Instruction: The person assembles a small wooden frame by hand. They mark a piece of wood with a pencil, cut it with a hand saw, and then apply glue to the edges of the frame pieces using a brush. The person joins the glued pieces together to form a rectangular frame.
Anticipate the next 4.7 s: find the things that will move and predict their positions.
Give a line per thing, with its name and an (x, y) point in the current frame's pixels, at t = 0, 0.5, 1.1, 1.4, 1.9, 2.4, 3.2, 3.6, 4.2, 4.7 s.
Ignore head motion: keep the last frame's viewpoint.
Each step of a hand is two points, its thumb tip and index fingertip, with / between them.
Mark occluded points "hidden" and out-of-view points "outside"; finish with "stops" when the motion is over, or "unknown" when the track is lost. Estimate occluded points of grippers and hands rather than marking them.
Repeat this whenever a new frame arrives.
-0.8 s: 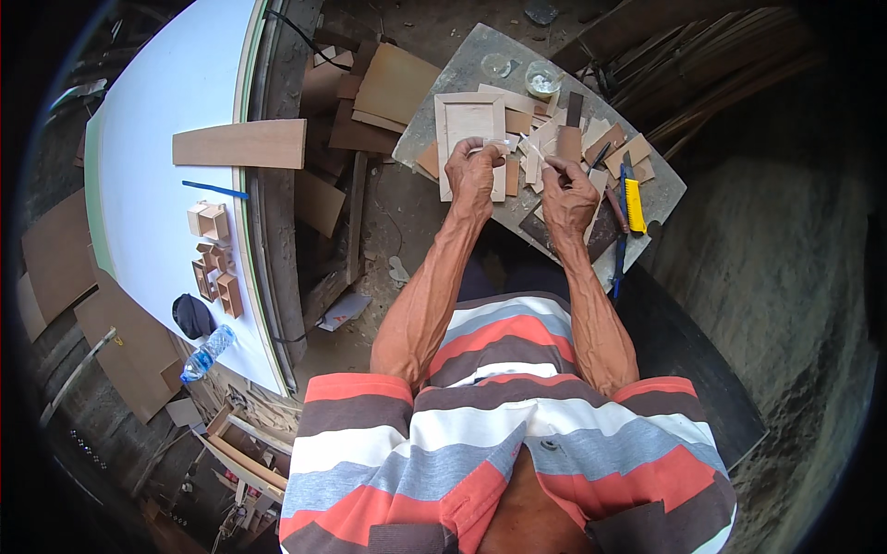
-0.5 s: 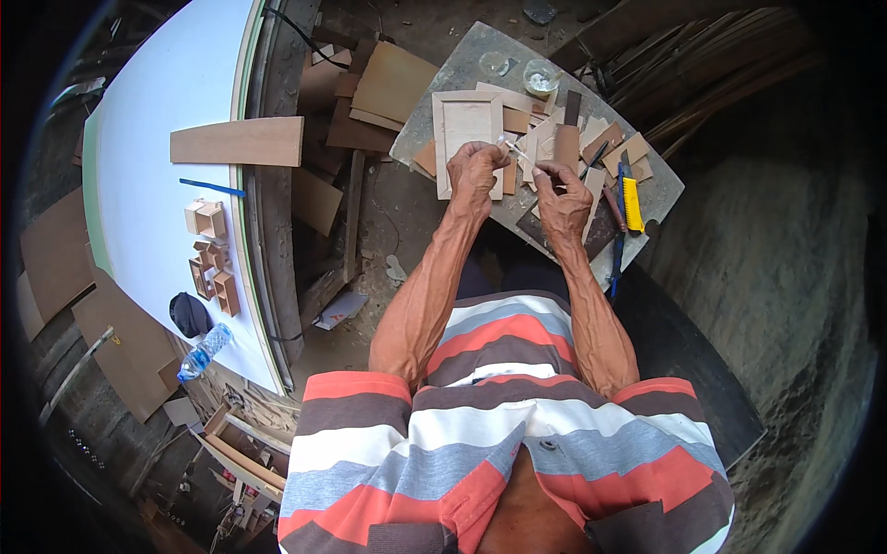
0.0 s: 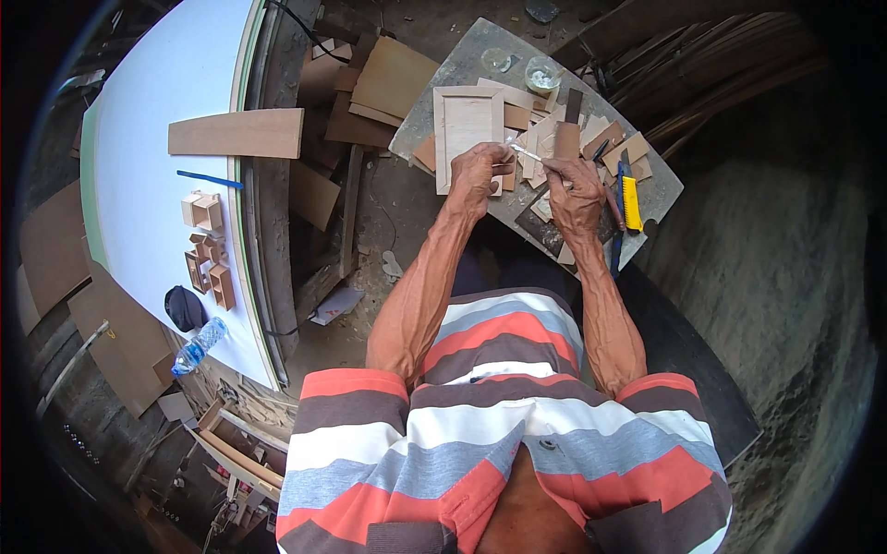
small brown wood piece: (509, 145) (509, 147) (506, 144) (507, 143) (502, 143) (504, 138) (460, 114) stops
thin glue brush: (528, 154) (528, 157) (526, 151) (531, 149) (522, 155) (521, 159) (561, 98) (553, 74) stops
left hand: (504, 153)/(508, 152) (499, 156)/(504, 158) (498, 154)/(499, 157) (500, 152)/(500, 156) (493, 146)/(494, 152) (495, 145)/(495, 148) (461, 122)/(455, 121) (460, 118)/(457, 115) (466, 117)/(429, 106) (431, 114)/(414, 109)
right hand: (551, 170)/(549, 164) (552, 169)/(548, 164) (548, 167)/(544, 159) (551, 165)/(549, 158) (547, 174)/(543, 165) (542, 176)/(537, 169) (579, 113)/(580, 108) (562, 80)/(567, 72) (524, 136)/(521, 124) (464, 129)/(467, 111)

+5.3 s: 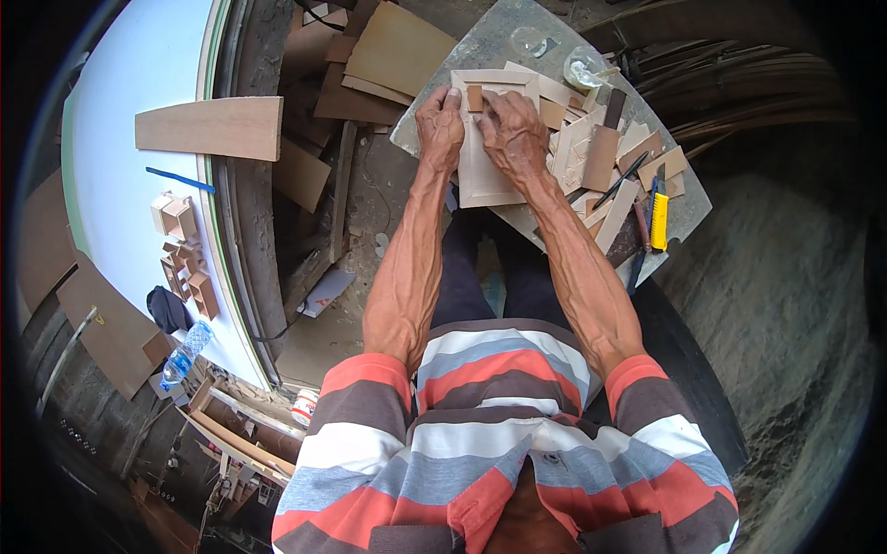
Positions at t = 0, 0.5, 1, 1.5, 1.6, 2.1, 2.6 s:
light wooden framed panel: (492, 141) (505, 162) (513, 194) (506, 218) (498, 223) (496, 204) (507, 198)
small brown wood piece: (474, 98) (490, 101) (490, 115) (489, 123) (475, 127) (467, 130) (470, 132)
left hand: (452, 93)/(463, 90) (467, 94)/(480, 88) (495, 112)/(493, 106) (482, 122)/(484, 114) (475, 124)/(479, 116) (456, 129)/(467, 120) (468, 137)/(470, 120)
right hand: (483, 123)/(489, 92) (500, 119)/(499, 75) (526, 129)/(529, 67) (499, 176)/(506, 136) (504, 185)/(510, 156) (532, 224)/(556, 185) (530, 219)/(544, 183)

